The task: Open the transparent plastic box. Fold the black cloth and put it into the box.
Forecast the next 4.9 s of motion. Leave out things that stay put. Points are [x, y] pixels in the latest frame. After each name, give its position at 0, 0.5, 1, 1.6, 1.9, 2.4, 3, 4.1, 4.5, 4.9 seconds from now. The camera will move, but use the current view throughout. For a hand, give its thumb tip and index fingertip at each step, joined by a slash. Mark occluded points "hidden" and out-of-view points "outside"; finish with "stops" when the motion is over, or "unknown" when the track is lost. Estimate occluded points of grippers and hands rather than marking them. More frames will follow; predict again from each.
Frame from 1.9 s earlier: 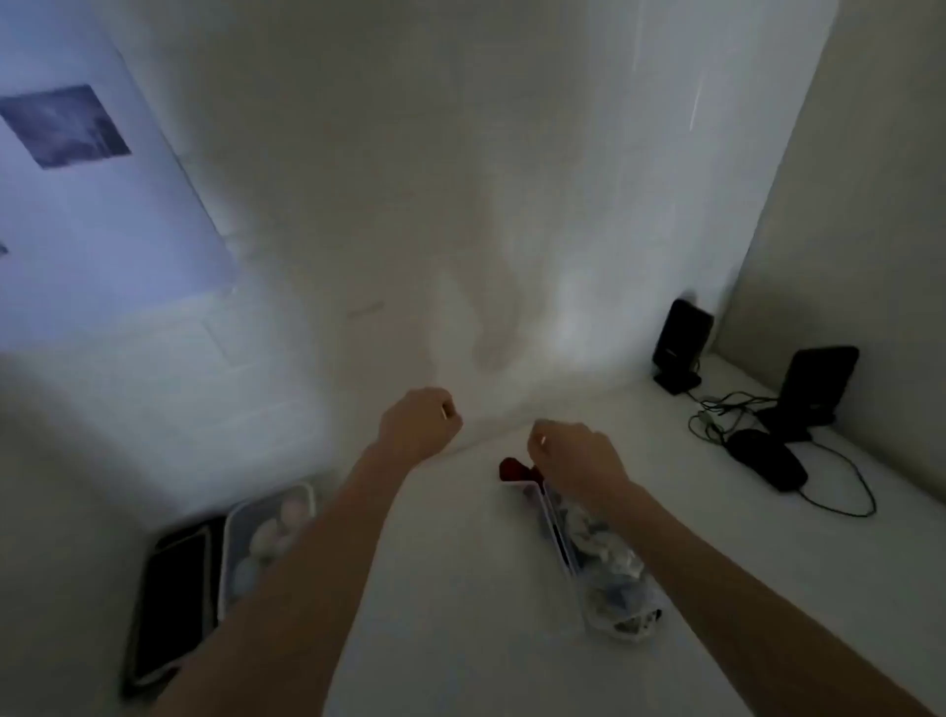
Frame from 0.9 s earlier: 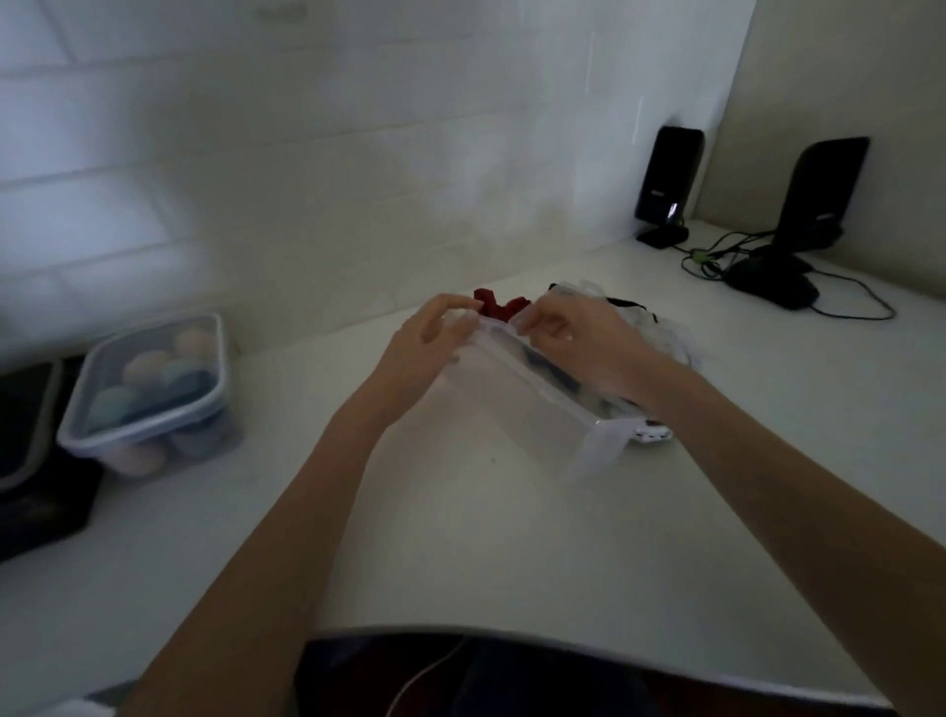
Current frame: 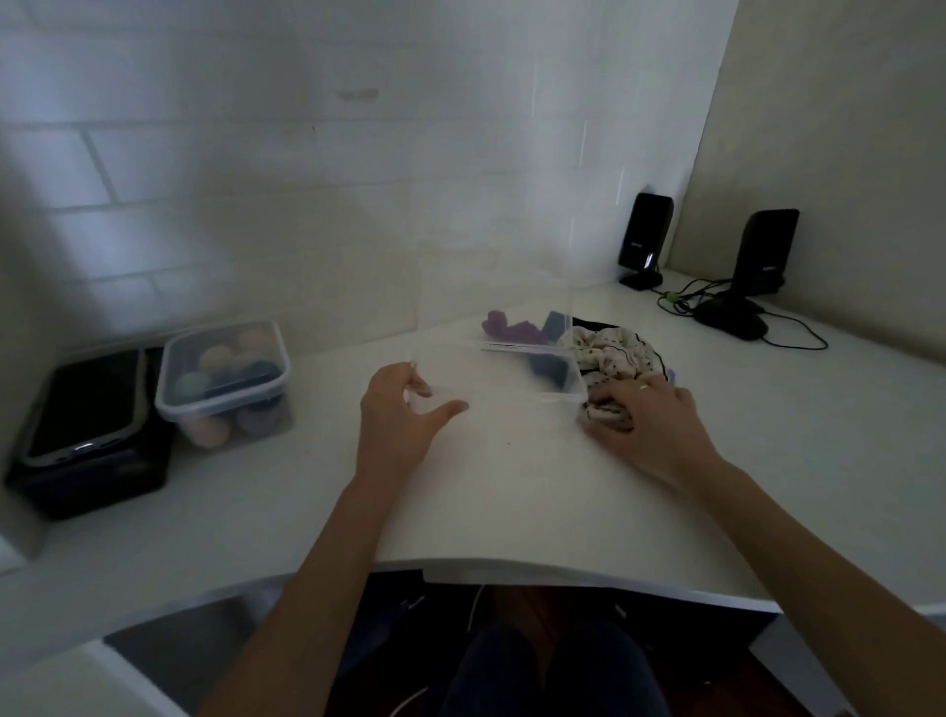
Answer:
transparent plastic box with hinged lid: [495, 378] [493, 370] [442, 350] [475, 365] [490, 373] stops
black cloth: hidden hidden hidden [540, 301] [508, 290] [500, 326] [482, 317] [469, 315] [470, 324] [483, 316]
white patterned cloth: [618, 370] [589, 367] [636, 377] stops
left hand: [461, 400]/[427, 388] [463, 399]/[426, 393] [430, 386]/[397, 387] [449, 400]/[413, 396] [468, 406]/[427, 410] [486, 347]/[491, 322] [479, 329]/[483, 320] [457, 304]/[445, 290] [461, 316]/[455, 297] [483, 331]/[485, 300]
right hand: [587, 418]/[590, 401] [589, 328]/[604, 365] [530, 372]/[542, 348] [546, 262]/[526, 259] [533, 243]/[515, 236] [526, 280]/[503, 277] [476, 317]/[476, 301] [481, 315]/[484, 305] [475, 351]/[464, 326] [491, 309]/[483, 304]

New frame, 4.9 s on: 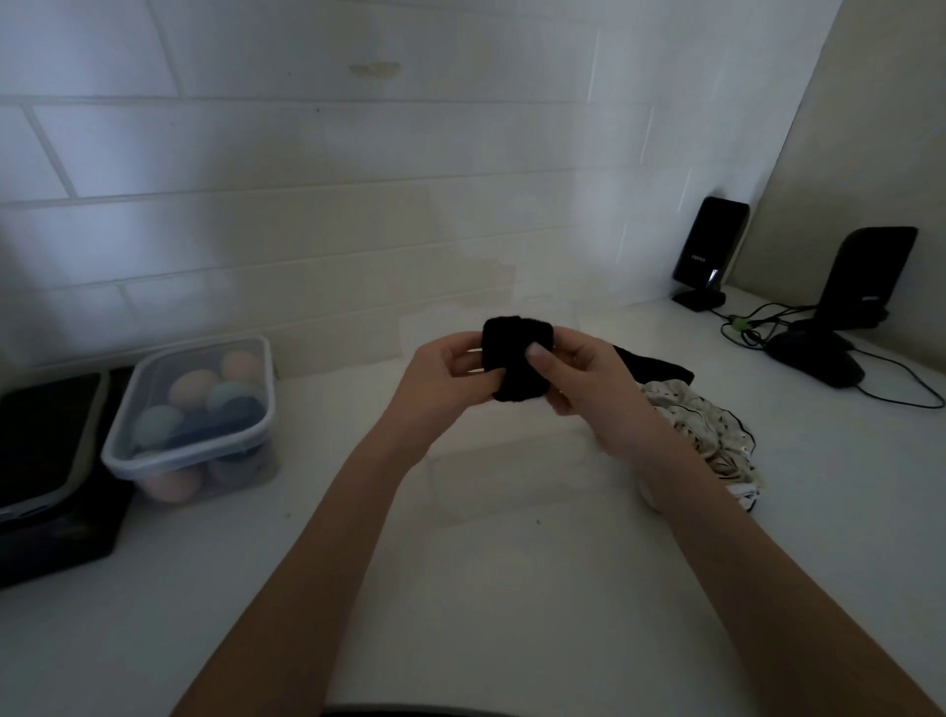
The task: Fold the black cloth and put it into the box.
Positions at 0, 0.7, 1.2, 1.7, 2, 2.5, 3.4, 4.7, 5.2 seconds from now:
black cloth: [516, 358] [508, 374] [518, 384] [522, 386] [515, 400] [449, 466] [449, 482] [447, 468] [452, 447]
left hand: [514, 377]/[520, 339] [513, 395]/[518, 340] [511, 400]/[522, 347] [518, 373]/[514, 364] [483, 350]/[479, 376] [426, 395]/[429, 411] [421, 401]/[426, 422] [452, 421]/[440, 400] [436, 390]/[438, 385]
right hand: [526, 348]/[516, 343] [513, 356]/[524, 370] [506, 359]/[525, 366] [521, 351]/[526, 353] [510, 366]/[534, 358] [458, 458]/[453, 447] [423, 470]/[426, 458] [493, 408]/[487, 419] [443, 452]/[458, 451]

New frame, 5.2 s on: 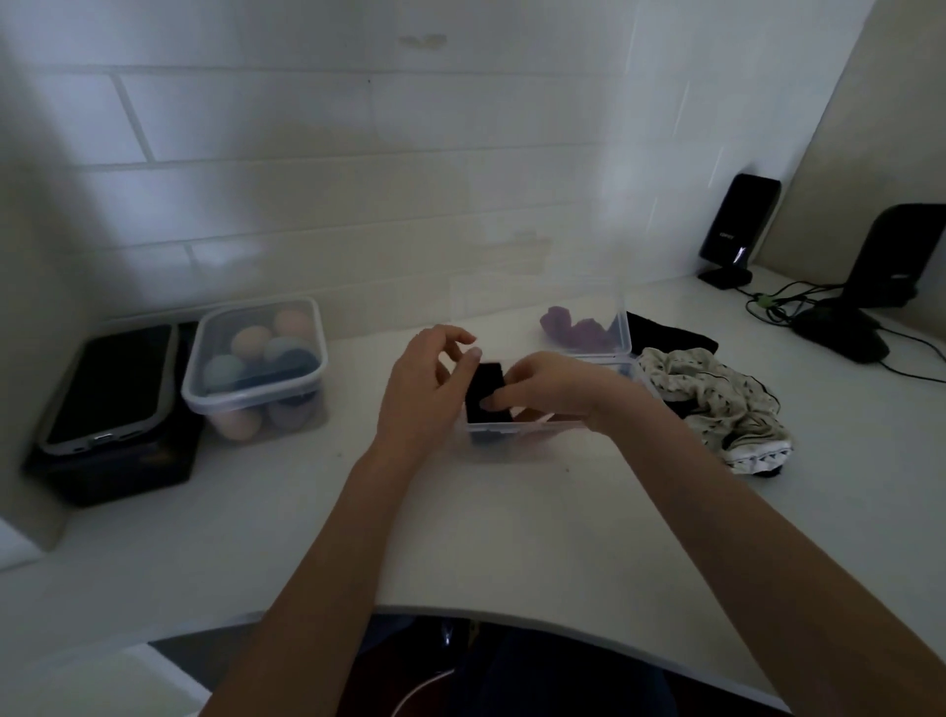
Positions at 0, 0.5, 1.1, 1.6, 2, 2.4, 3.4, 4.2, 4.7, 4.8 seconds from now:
black cloth: [488, 401] [491, 385] [477, 428] [478, 431] [477, 420] [477, 423] [466, 431] [469, 416] stops
black cloth: [670, 334] [670, 334] [670, 334] [670, 334] [670, 334] [670, 334] [670, 334] [670, 334] [647, 331] [647, 331]
left hand: [476, 346]/[477, 342] [503, 404]/[487, 379] [456, 380]/[479, 366] [470, 383]/[466, 391] [453, 367]/[471, 360] [453, 363]/[469, 365] [449, 365]/[466, 370] [448, 361]/[467, 357] [455, 364]/[477, 364] [455, 364]/[477, 364]
right hand: [481, 404]/[493, 406] [519, 383]/[492, 370] [471, 421]/[476, 410] [460, 410]/[493, 392] [484, 389]/[474, 363] [491, 401]/[477, 394] [475, 433]/[461, 417] [501, 370]/[480, 366] [661, 346]/[669, 332] [656, 351]/[663, 349]

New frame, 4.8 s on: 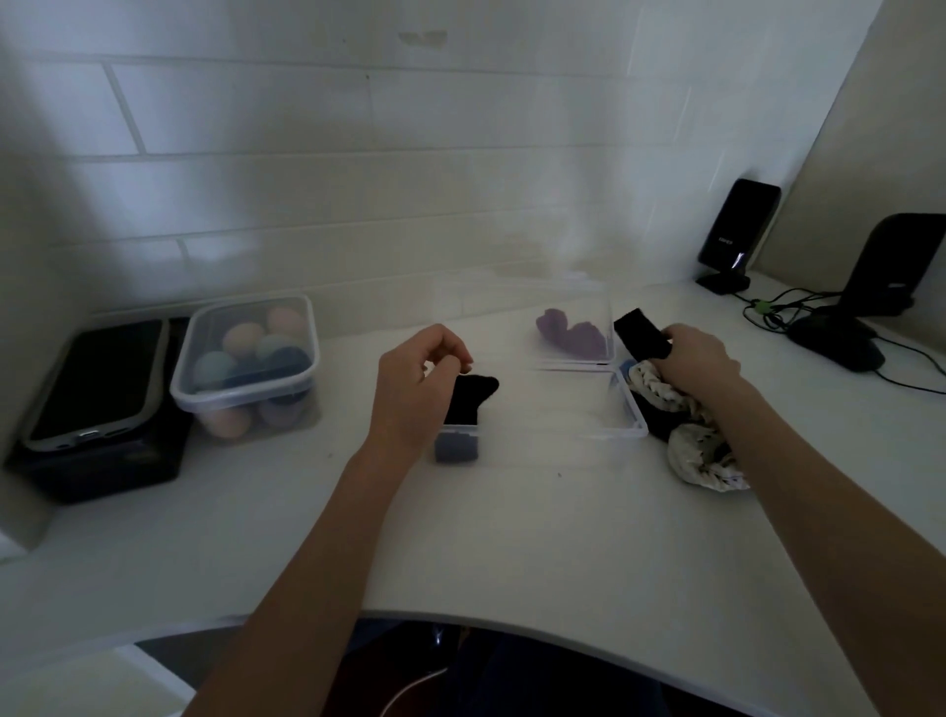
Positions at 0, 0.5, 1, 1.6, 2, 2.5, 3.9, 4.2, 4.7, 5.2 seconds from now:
black cloth: [461, 415] [461, 415] [453, 421] [451, 409] [439, 425] [441, 431] [460, 434] stops
black cloth: [643, 336] [647, 343] [647, 343] [647, 343] [647, 343] [647, 343] [633, 322] [672, 288] [663, 331] [632, 342]
left hand: [448, 366]/[470, 366] [444, 365]/[464, 381] [435, 358]/[450, 371] [432, 369]/[438, 372] [429, 365]/[446, 372] [427, 368]/[442, 376] [441, 349]/[458, 362] [521, 318]/[536, 301] [664, 328]/[659, 318] [620, 363]/[622, 342]
right hand: [652, 356]/[659, 354] [527, 338]/[505, 332] [446, 409]/[458, 389] [442, 412]/[450, 401] [465, 420]/[458, 401] [439, 421]/[450, 396] [630, 326]/[644, 329] [712, 262]/[686, 241] [711, 277]/[678, 255] [618, 335]/[615, 331]

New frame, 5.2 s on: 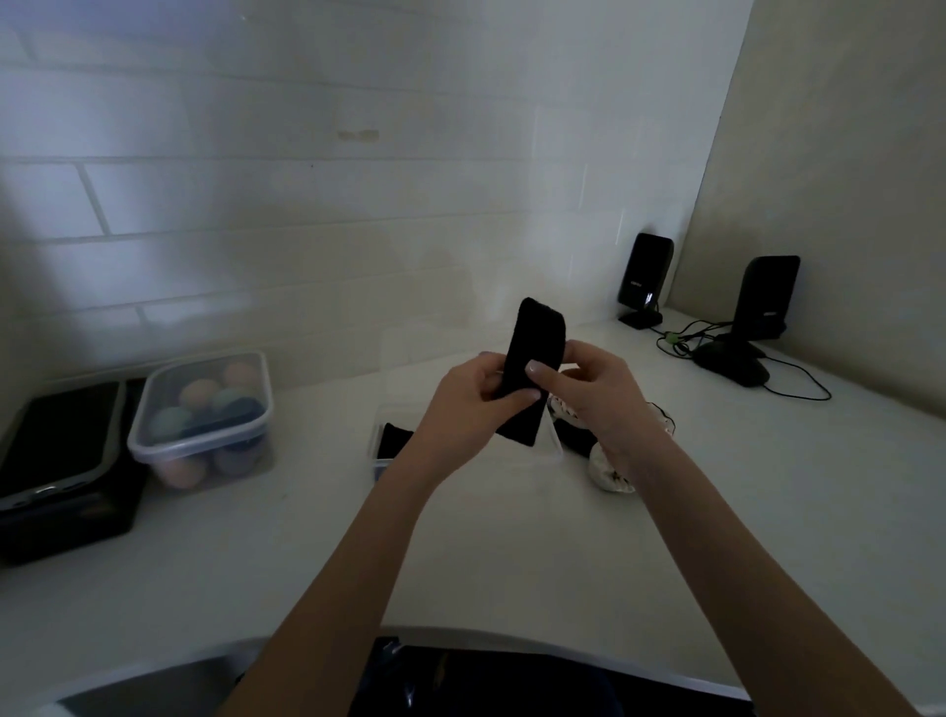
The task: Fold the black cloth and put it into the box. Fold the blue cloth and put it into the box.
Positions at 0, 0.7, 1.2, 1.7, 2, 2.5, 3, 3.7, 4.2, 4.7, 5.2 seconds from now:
black cloth: [532, 370] [499, 382] [486, 373] [517, 381] [516, 384] [471, 413] [433, 453] [429, 459] [429, 462] [427, 457] [438, 452]
left hand: [532, 389]/[533, 371] [464, 334]/[496, 355] [486, 362]/[506, 355] [513, 390]/[531, 364] [501, 369]/[526, 369] [404, 370]/[422, 386] [395, 442]/[411, 439] [396, 444]/[417, 440] [400, 448]/[425, 451] [398, 443]/[423, 439] [441, 406]/[474, 398]
right hand: [527, 366]/[527, 363] [499, 418]/[487, 378] [490, 412]/[488, 401] [508, 348]/[517, 350] [507, 353]/[516, 342] [467, 372]/[488, 384] [432, 424]/[440, 424] [434, 456]/[420, 449] [423, 481]/[425, 452] [435, 455]/[427, 433] [609, 388]/[624, 368]

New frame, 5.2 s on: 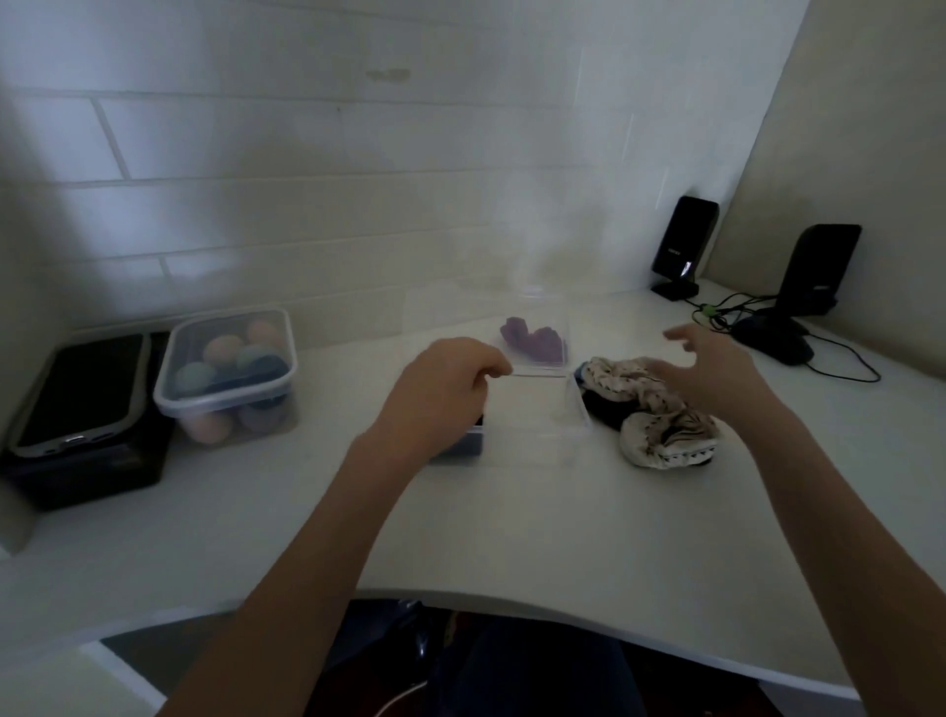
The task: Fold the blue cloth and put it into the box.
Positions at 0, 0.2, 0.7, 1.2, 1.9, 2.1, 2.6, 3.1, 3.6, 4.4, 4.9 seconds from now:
black cloth: [608, 408] [608, 408] [608, 408] [719, 414] [742, 404] [704, 370] [603, 329] [497, 350] [510, 347] [528, 374] [497, 417]
white patterned cloth: [656, 414] [658, 417] [659, 369] [657, 356] [646, 409] stops
left hand: [470, 372]/[504, 364] [645, 428]/[661, 371] [646, 376]/[647, 354] [669, 360]/[658, 327] [735, 385]/[728, 384] [691, 350]/[690, 347] [594, 341]/[591, 312] [483, 306]/[510, 335] [516, 362]/[535, 347] [445, 334]/[458, 344] [454, 417]/[467, 400]
right hand: [645, 360]/[661, 339] [659, 396]/[671, 376] [719, 388]/[717, 362] [702, 416]/[702, 381] [748, 317]/[743, 335] [709, 338]/[690, 348] [590, 334]/[594, 311] [508, 376]/[505, 349] [518, 332]/[522, 348] [528, 342]/[554, 342] [502, 400]/[505, 397]

